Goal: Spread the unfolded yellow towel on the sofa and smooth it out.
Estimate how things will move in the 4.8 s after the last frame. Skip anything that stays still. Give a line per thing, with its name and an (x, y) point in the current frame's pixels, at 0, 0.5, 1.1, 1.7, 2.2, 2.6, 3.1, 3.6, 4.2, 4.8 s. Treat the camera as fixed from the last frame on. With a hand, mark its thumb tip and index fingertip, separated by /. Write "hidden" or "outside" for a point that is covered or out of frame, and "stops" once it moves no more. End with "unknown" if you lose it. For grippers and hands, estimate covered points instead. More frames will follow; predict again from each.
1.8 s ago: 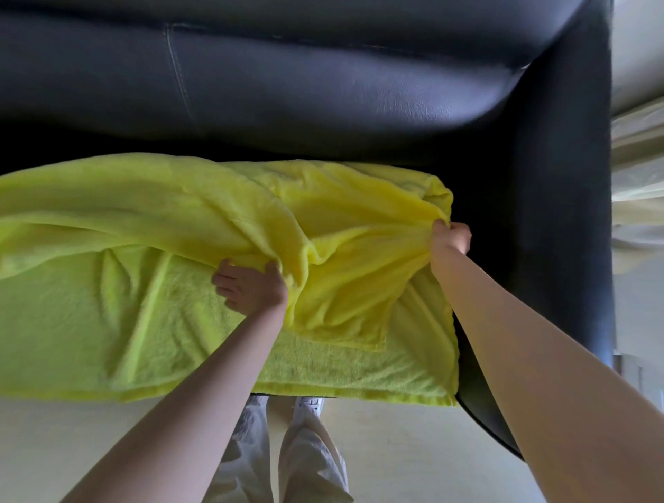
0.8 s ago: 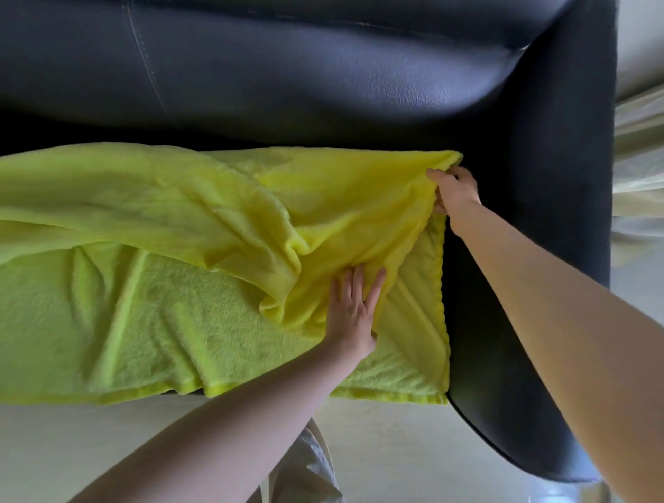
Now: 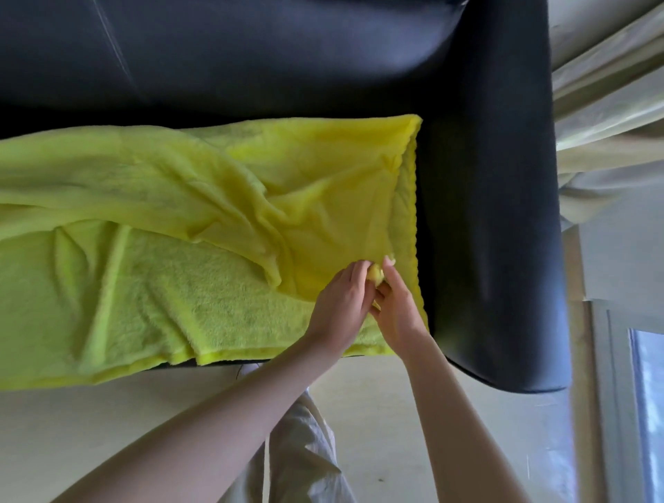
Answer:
yellow towel: (187, 244) (179, 268) (196, 278) (195, 270) (194, 260) (167, 263) (114, 256) (41, 234) (47, 243) (46, 264)
left hand: (372, 276)/(371, 265) (366, 330)/(367, 290) (299, 296)/(307, 285) (275, 355)/(335, 343) (271, 369)/(325, 350) (273, 371)/(310, 348) (142, 286)/(148, 282) (78, 231)/(70, 239) outside/(8, 212) outside
right hand: (381, 260)/(356, 273) (399, 319)/(398, 318) (447, 337)/(442, 336) (432, 360)/(434, 326) (370, 330)/(377, 294) (382, 312)/(413, 289) (272, 274)/(276, 241) (185, 220)/(227, 185) (191, 227)/(228, 185) (189, 226)/(229, 184)

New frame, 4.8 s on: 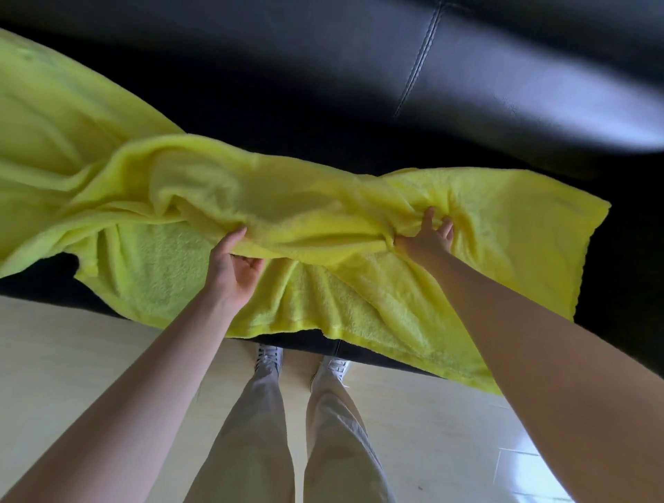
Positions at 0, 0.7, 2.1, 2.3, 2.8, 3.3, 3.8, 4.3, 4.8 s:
yellow towel: (280, 244) (303, 248) (325, 261) (325, 260) (324, 264) (328, 262) (329, 262) (338, 249) (345, 245)
left hand: (250, 226)/(253, 225) (342, 195)/(342, 179) (362, 222)/(355, 215) (352, 203)/(349, 205) (361, 215)/(354, 209) (354, 189)/(350, 193) (354, 217)/(361, 216) (353, 156)/(350, 159) (371, 154)/(358, 143)
right hand: (392, 236)/(432, 206) (434, 175)/(429, 171) (456, 186)/(450, 182) (459, 170)/(457, 171) (446, 203)/(446, 208) (452, 205)/(449, 202) (466, 191)/(467, 195) (490, 154)/(490, 155) (489, 158)/(487, 158)

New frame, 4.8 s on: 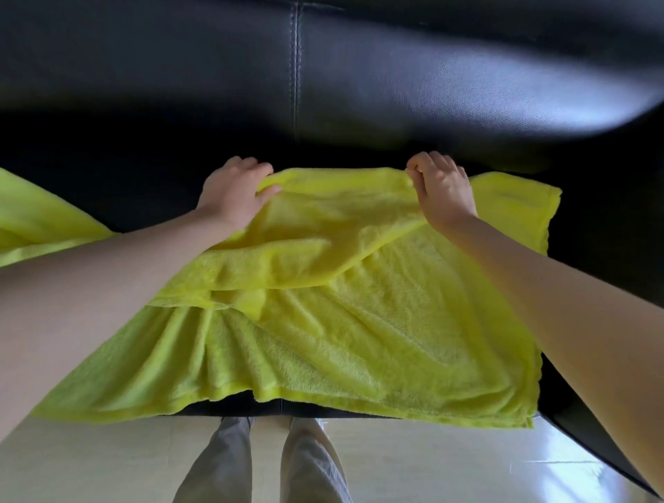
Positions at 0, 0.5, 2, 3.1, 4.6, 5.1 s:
yellow towel: (270, 290) (286, 284) (255, 279) (122, 285) (96, 251) (150, 257)
left hand: (281, 183)/(268, 171) (237, 149)/(225, 155) (280, 186)/(265, 147) (98, 254)/(122, 249) outside (154, 174)/(163, 157)
right hand: (416, 167)/(416, 166) (492, 217)/(519, 200) (350, 218)/(391, 208) (166, 224)/(185, 227) (180, 139)/(189, 143) (260, 194)/(265, 177)

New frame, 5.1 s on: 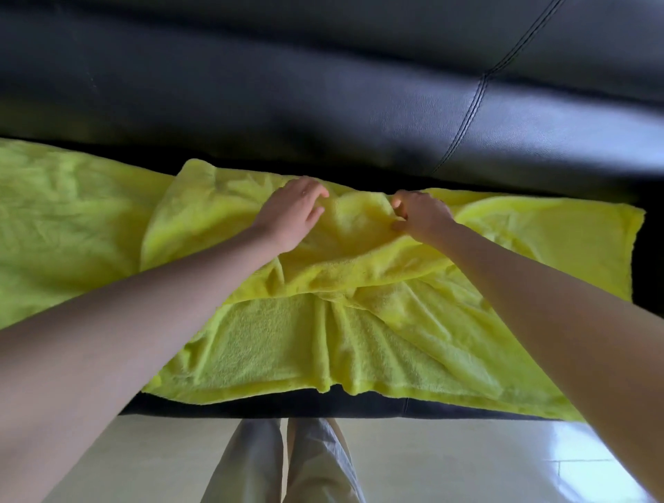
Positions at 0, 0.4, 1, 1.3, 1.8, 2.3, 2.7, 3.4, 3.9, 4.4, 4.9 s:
yellow towel: (301, 278) (313, 281) (315, 285) (318, 282) (320, 279) (328, 282) (361, 284) (418, 289) (420, 291) (427, 301) (418, 263)
left hand: (320, 207)/(323, 192) (342, 212)/(337, 206) (366, 229)/(358, 210) (360, 190)/(350, 192) (326, 184)/(338, 167) (342, 214)/(347, 189) (431, 192)/(446, 189) (458, 189)/(451, 186) (462, 215)/(447, 186) (492, 242)/(490, 200) (471, 237)/(469, 205)
right hand: (393, 222)/(394, 206) (424, 208)/(425, 209) (416, 214)/(414, 208) (440, 196)/(429, 193) (433, 180)/(432, 173) (450, 207)/(449, 191) (505, 207)/(499, 198) (537, 200)/(535, 196) (530, 220)/(535, 196) (576, 229)/(596, 211) (506, 238)/(510, 214)

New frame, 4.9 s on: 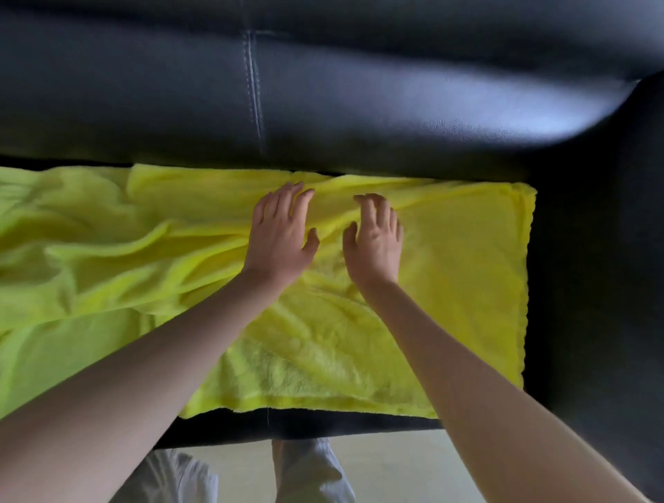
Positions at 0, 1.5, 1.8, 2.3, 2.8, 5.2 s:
yellow towel: (249, 264) outside outside outside outside (138, 308)
left hand: (311, 230)/(307, 193) outside outside outside outside (99, 434)/(111, 429)
right hand: (356, 229)/(359, 201) (54, 198)/(75, 174) (44, 197)/(66, 174) (4, 210)/(20, 178) (14, 288)/(27, 262) (279, 431)/(281, 425)

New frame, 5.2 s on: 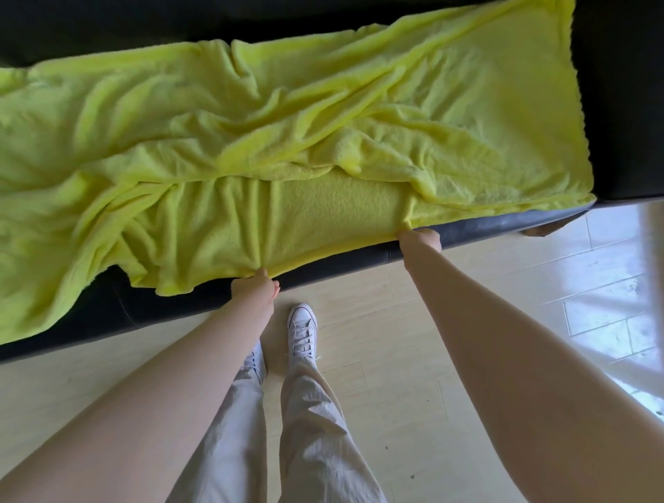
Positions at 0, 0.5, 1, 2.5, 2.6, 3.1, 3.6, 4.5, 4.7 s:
yellow towel: (270, 156) (261, 151) (252, 148) (254, 161) (258, 160) (293, 158) (393, 138) (421, 135) (421, 133)
left hand: (263, 270)/(264, 275) (258, 188)/(240, 171) (218, 123)/(212, 110) (232, 288)/(234, 260) (246, 285)/(238, 258) (370, 242)/(373, 211) (452, 190)/(447, 197) (451, 182)/(435, 188) (445, 174)/(432, 180)
right hand: (405, 236)/(403, 235) (330, 172)/(332, 156) (339, 100)/(343, 92) (390, 246)/(370, 233) (389, 245)/(372, 233) (436, 205)/(427, 196) (584, 201)/(588, 184) (594, 180)/(595, 161) (604, 182)/(594, 155)

